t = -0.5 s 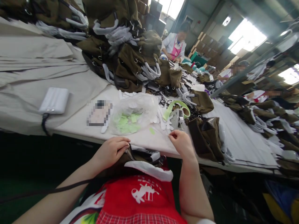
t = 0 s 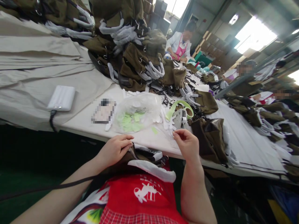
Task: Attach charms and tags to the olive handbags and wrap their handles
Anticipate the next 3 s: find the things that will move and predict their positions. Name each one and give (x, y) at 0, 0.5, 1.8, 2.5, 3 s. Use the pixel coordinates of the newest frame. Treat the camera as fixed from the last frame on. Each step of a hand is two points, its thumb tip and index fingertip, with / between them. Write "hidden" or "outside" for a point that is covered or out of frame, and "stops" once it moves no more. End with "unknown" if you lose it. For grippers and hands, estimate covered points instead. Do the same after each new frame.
olive handbag with white-wrapped handles: (136, 162) (133, 162) (126, 161) (124, 163) (121, 163)
thin clear plastic tag fastener: (172, 132) (154, 133) (127, 147) (126, 144) (123, 151)
left hand: (131, 145)/(133, 147) (130, 146)/(133, 148) (124, 140)/(127, 144) (125, 144)/(126, 145) (123, 148)/(121, 152)
right hand: (174, 134)/(173, 134) (157, 133)/(157, 134) (130, 149)/(131, 158) (127, 147)/(126, 152) (125, 155)/(127, 155)

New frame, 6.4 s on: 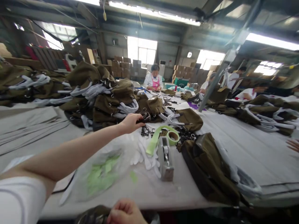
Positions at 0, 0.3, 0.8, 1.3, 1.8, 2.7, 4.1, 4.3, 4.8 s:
olive handbag with white-wrapped handles: (98, 217) outside outside outside outside outside outside outside outside
coiled black strap with clasps: (144, 118) (125, 172) (111, 182) (111, 182) (97, 183) (86, 199) (82, 201) (79, 203) (74, 207)
thin clear plastic tag fastener: hidden hidden outside outside outside outside outside (82, 222) outside
left hand: (144, 125)/(142, 123) (117, 185)/(120, 182) (106, 183)/(117, 182) (131, 189)/(133, 192) (88, 201)/(88, 201) (77, 210)/(78, 209) outside/(83, 211) outside outside
right hand: (108, 216)/outside outside outside outside outside outside outside/(88, 217) outside outside

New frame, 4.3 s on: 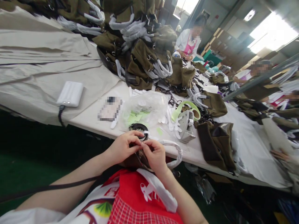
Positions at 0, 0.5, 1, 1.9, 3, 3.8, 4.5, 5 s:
olive handbag with white-wrapped handles: (139, 160) (140, 160) (139, 160) (143, 160) (138, 159) (131, 154) (135, 153) (143, 143)
left hand: (141, 147)/(141, 148) (143, 146)/(142, 149) (142, 147)/(141, 151) (135, 149)/(138, 144) (126, 142)/(129, 143) (115, 141)/(119, 130) (140, 145)/(144, 141) (147, 139)/(150, 131)
right hand: (142, 145)/(141, 146) (145, 147)/(146, 146) (145, 149)/(146, 149) (149, 138)/(142, 134) (147, 164)/(146, 165) (155, 148)/(152, 148) (164, 137)/(161, 136) (167, 144)/(165, 143)

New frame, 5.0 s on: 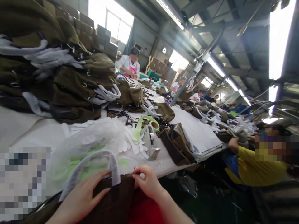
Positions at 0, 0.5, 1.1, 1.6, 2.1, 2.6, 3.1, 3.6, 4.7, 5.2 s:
olive handbag with white-wrapped handles: (100, 200) (96, 191) (89, 201) (85, 212) outside outside outside outside outside outside
snowflake charm with chain: hidden hidden hidden hidden (100, 178) (120, 206) (115, 218) (122, 218) outside (112, 222)
left hand: (107, 188)/(110, 172) (105, 184)/(109, 175) (106, 183)/(111, 175) (107, 181)/(111, 174) (92, 188)/(97, 195) (116, 213)/outside (111, 218)/outside (117, 220)/(118, 207) (122, 215)/outside (125, 182)/(117, 184)
right hand: (134, 177)/(132, 177) (133, 119)/(135, 116) (134, 121)/(134, 119) (137, 119)/(135, 116) outside (126, 200)/(122, 193) outside (133, 204)/(132, 208) (126, 212)/outside (123, 205)/(128, 216)

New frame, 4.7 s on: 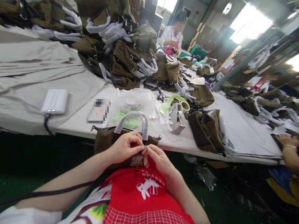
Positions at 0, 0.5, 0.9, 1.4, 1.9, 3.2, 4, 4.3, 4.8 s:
olive handbag with white-wrapped handles: (124, 147) (127, 151) (123, 152) (121, 150) (118, 150) stops
snowflake charm with chain: (137, 161) (139, 151) (137, 146) (136, 145) (135, 144) (138, 144) hidden hidden (135, 142)
left hand: (146, 148)/(143, 152) (150, 136)/(145, 135) (148, 132)/(145, 133) (142, 138)/(140, 139) (141, 132)/(135, 133) (136, 134)/(134, 135) (136, 137)/(133, 138) (136, 140)/(134, 141) (133, 141)/(132, 144)
right hand: (148, 149)/(145, 155) (147, 146)/(149, 154) (144, 140)/(146, 146) (140, 139)/(143, 144) (138, 143)/(141, 148) (141, 144)/(143, 149) (134, 147)/(136, 150) (135, 147)/(138, 149) (139, 142)/(137, 149)

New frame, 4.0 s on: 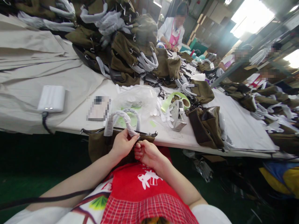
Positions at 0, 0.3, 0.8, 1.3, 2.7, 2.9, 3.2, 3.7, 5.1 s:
olive handbag with white-wrapped handles: (119, 148) (119, 148) (120, 147) (115, 147) (257, 146) (181, 149) (135, 143) (131, 147) (128, 144)
snowflake charm with chain: hidden hidden (138, 140) (138, 139) (261, 136) (200, 160) (145, 139) (145, 145) (146, 147)
right hand: (138, 145)/(140, 147) (139, 145)/(141, 147) (142, 140)/(141, 147) (142, 136)/(139, 143) (276, 143)/(268, 139) (206, 153)/(204, 149) (152, 137)/(154, 134) (150, 142)/(152, 138) (180, 134)/(178, 133)

